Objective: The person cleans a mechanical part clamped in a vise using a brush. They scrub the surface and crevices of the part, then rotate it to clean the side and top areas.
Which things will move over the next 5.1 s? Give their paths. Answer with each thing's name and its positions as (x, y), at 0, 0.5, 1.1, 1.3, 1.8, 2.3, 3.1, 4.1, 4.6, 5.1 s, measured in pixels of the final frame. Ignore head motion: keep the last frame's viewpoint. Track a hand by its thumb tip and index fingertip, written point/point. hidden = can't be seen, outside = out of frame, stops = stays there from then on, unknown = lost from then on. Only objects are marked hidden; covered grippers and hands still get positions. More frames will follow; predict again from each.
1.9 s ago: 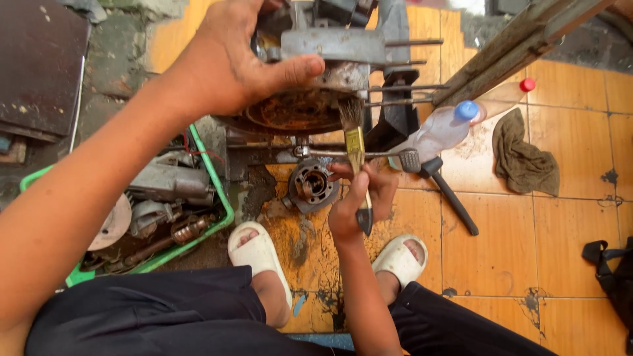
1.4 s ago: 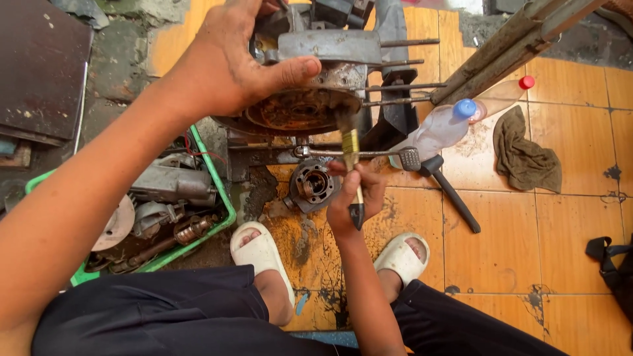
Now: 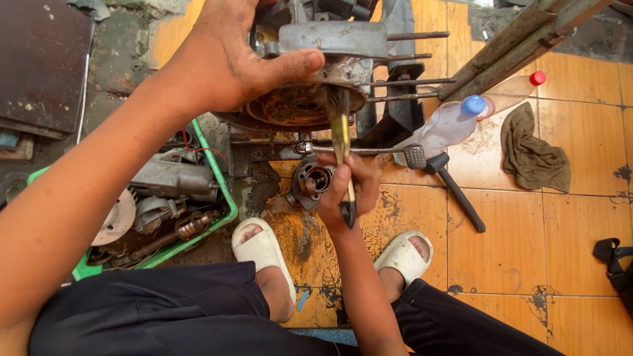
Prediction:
paintbrush with yellow ferrule and black-tipped handle: (342, 151) (314, 149) (283, 155) (312, 148) (278, 153) (277, 147) (306, 158) (310, 155) (305, 158) (343, 161)
right hand: (339, 168)/(341, 166) (318, 163)/(319, 160) (281, 166)/(283, 167) (308, 165)/(309, 160) (273, 162)/(276, 167) (269, 154)/(273, 150) (303, 161)/(305, 167) (304, 165)/(305, 174) (303, 169)/(305, 173) (333, 170)/(333, 169)

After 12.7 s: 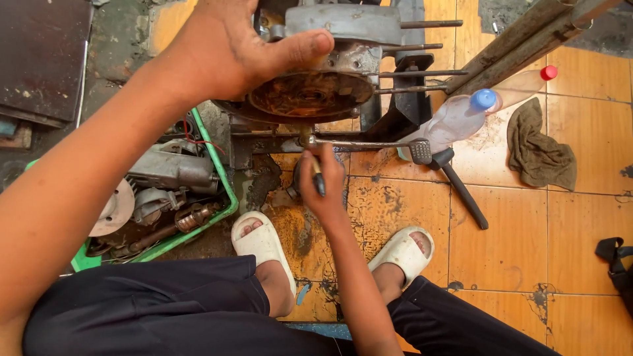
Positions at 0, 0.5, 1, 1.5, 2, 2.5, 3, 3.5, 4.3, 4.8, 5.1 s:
paintbrush with yellow ferrule and black-tipped handle: (311, 153) (368, 153) (392, 141) (415, 152) (409, 97) (445, 105) (434, 101) (463, 77) (450, 40) (422, 37) (419, 57)
gray metal engine crankcase with long studs: hidden hidden hidden (332, 50) (335, 51) (338, 50) (333, 53) (340, 52) (351, 40) stops
right hand: (306, 155)/(305, 161) (371, 158)/(370, 160) (398, 145)/(398, 148) (426, 152)/(422, 154) (424, 94)/(414, 104) (461, 93)/(449, 107) (439, 94)/(444, 113) (450, 86)/(453, 88) (459, 31)/(446, 40) (420, 43)/(404, 47) (419, 52)/(402, 59)

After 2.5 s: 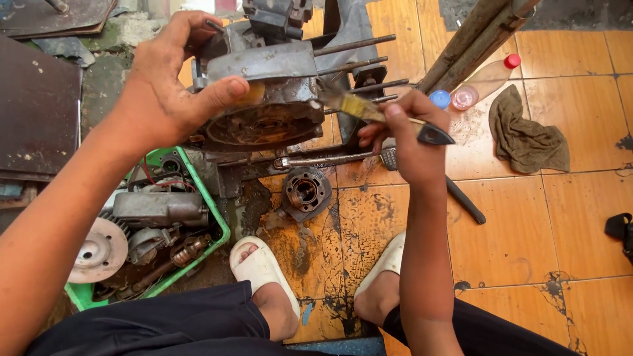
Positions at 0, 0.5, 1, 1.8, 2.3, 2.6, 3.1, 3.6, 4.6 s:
paintbrush with yellow ferrule and black-tipped handle: (381, 114) (367, 113) (380, 90) (377, 53) (350, 55) (354, 72) (354, 76) (357, 66) (355, 68)
gray metal engine crankcase with long studs: (265, 82) (263, 85) (265, 85) (276, 71) stops
left hand: (242, 83)/(220, 31) (244, 85)/(220, 36) (252, 88)/(229, 20) (279, 90)/(258, 42) (261, 99)/(251, 45) (265, 99)/(254, 47) (266, 97)/(254, 46) (270, 93)/(257, 50) (270, 91)/(258, 47)
right hand: (391, 101)/(386, 115) (370, 105)/(379, 122) (369, 100)/(374, 100) (384, 44)/(374, 53) (348, 61)/(336, 66) (352, 69)/(338, 77) (354, 71)/(342, 78) (358, 66)/(351, 71) (361, 59)/(353, 59)

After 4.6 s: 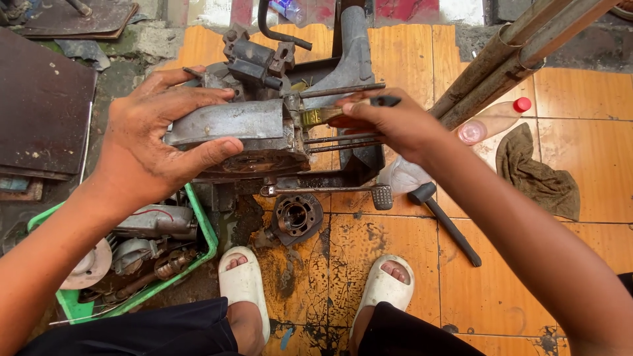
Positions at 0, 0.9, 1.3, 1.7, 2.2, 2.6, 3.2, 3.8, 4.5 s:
paintbrush with yellow ferrule and black-tipped handle: (338, 114) (356, 114) (343, 111) (346, 110) (349, 120) (344, 107) (362, 116) (344, 83) (338, 72)
right hand: (343, 108)/(338, 103) (374, 108)/(388, 122) (358, 112)/(359, 124) (360, 110)/(360, 125) (360, 109)/(367, 123) (359, 108)/(361, 118) (378, 108)/(379, 112) (363, 79)/(370, 88) (354, 70)/(359, 84)

